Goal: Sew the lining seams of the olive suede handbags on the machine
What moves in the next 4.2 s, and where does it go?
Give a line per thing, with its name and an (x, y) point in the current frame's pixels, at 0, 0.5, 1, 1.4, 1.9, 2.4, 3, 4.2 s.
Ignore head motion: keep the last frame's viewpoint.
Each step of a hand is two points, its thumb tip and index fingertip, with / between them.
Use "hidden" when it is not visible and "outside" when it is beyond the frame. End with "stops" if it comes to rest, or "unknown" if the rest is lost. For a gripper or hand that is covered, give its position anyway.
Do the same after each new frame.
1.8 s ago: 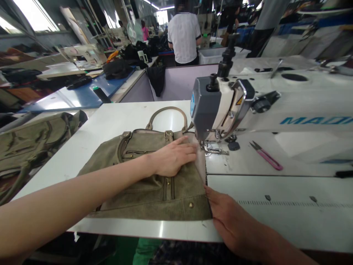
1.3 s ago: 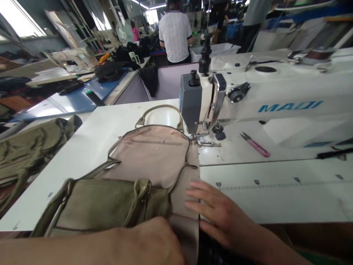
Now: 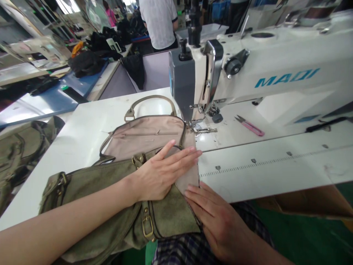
olive suede handbag with brass buckles: (124, 188) (131, 185) (135, 170) (139, 155) (137, 143) (143, 165) (140, 171) (144, 169)
left hand: (174, 176)/(199, 161) (191, 185)/(198, 170) (193, 172)/(197, 166) (190, 166)/(196, 157) (162, 127)/(165, 129) (200, 177)/(196, 172) (172, 166)/(191, 150) (170, 168)/(190, 150)
right hand: (203, 214)/(183, 200) (206, 210)/(194, 210) (208, 186)/(197, 189) (206, 167)/(196, 172) (198, 150)/(191, 155) (198, 163)/(188, 161) (204, 177)/(190, 171) (203, 167)/(189, 165)

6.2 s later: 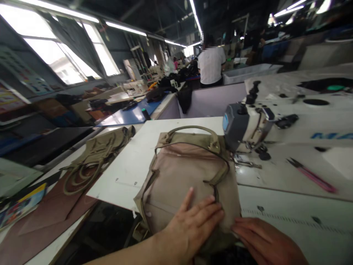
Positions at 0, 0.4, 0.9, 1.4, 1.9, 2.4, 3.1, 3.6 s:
olive suede handbag with brass buckles: (188, 184) (186, 181) (186, 181) (186, 186) (186, 175) (190, 164) (191, 155) (192, 152)
left hand: (206, 244)/(223, 213) (201, 245)/(230, 215) (200, 244)/(232, 218) (221, 244)/(233, 229) (230, 223)/(234, 208) (222, 202)/(232, 197) (221, 181)/(231, 174) (224, 176)/(232, 173)
right hand: (247, 239)/(232, 231) (244, 232)/(234, 232) (246, 246)/(232, 239) (253, 242)/(239, 243) (250, 216)/(238, 213) (247, 197)/(233, 195) (247, 184)/(231, 178) (246, 182)/(232, 173)

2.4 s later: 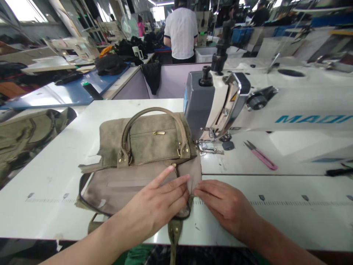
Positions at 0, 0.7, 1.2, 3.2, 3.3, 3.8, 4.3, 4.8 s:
olive suede handbag with brass buckles: (142, 163) (146, 150) (148, 144) hidden hidden hidden hidden hidden
olive suede handbag with white label: (29, 134) (29, 134) (29, 134) outside outside outside outside outside
left hand: (180, 208)/(192, 196) (182, 177)/(193, 167) (185, 171)/(195, 165) outside outside unknown
right hand: (207, 195)/(194, 194) (208, 177)/(193, 172) (208, 174)/(195, 165) unknown

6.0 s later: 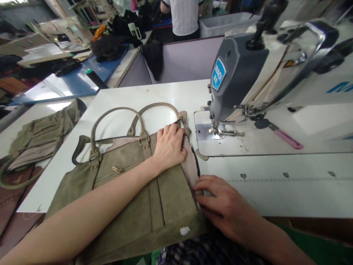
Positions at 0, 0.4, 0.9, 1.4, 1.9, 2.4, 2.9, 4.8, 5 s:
olive suede handbag with white label: (132, 195) (135, 196) (135, 197) (135, 196) (134, 201) (150, 148) (160, 171) (163, 149) (160, 155)
left hand: (181, 147)/(182, 137) (192, 148)/(184, 138) (189, 148)/(184, 137) (190, 148)/(183, 141) (190, 146)/(182, 143) (196, 118)/(192, 115) (207, 131)/(204, 128) (188, 125)/(193, 125) (187, 150)/(186, 153)
right hand: (206, 207)/(192, 206) (211, 198)/(191, 197) (205, 202)/(189, 197) (209, 211)/(189, 201) (201, 215)/(189, 208) (209, 165)/(200, 161) (237, 189)/(219, 182) (221, 169)/(208, 159) (222, 168)/(208, 155)

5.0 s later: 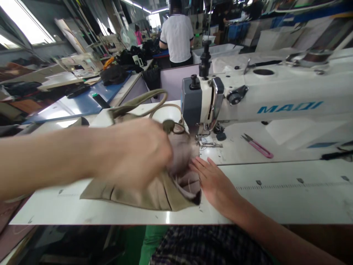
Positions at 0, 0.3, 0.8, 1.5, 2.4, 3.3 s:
olive suede handbag with white label: (143, 166) (126, 185) (146, 173) (143, 172) (147, 170) (153, 165)
left hand: (166, 161)/(166, 163) (174, 261)/(173, 260) (166, 206)/(175, 198) (156, 200)/(167, 201) (173, 195)/(196, 188) (182, 192)/(199, 182)
right hand: (202, 178)/(189, 165) (206, 205)/(185, 198) (207, 208)/(190, 202) (198, 205)/(193, 209) (197, 213)/(184, 208) (205, 201)/(193, 198)

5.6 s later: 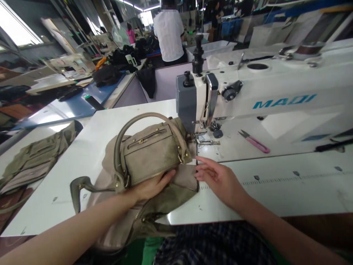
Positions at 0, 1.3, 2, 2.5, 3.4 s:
olive suede handbag with white label: (145, 173) (145, 165) (147, 167) (146, 172) (147, 174)
left hand: (174, 171)/(174, 168) (180, 157)/(197, 146) (184, 162)/(197, 143) (172, 181)/(190, 164) (179, 173)/(193, 166)
right hand: (201, 174)/(194, 160) (195, 149)/(197, 145) (197, 149)/(201, 146) (202, 190)/(189, 180) (206, 199)/(194, 197)

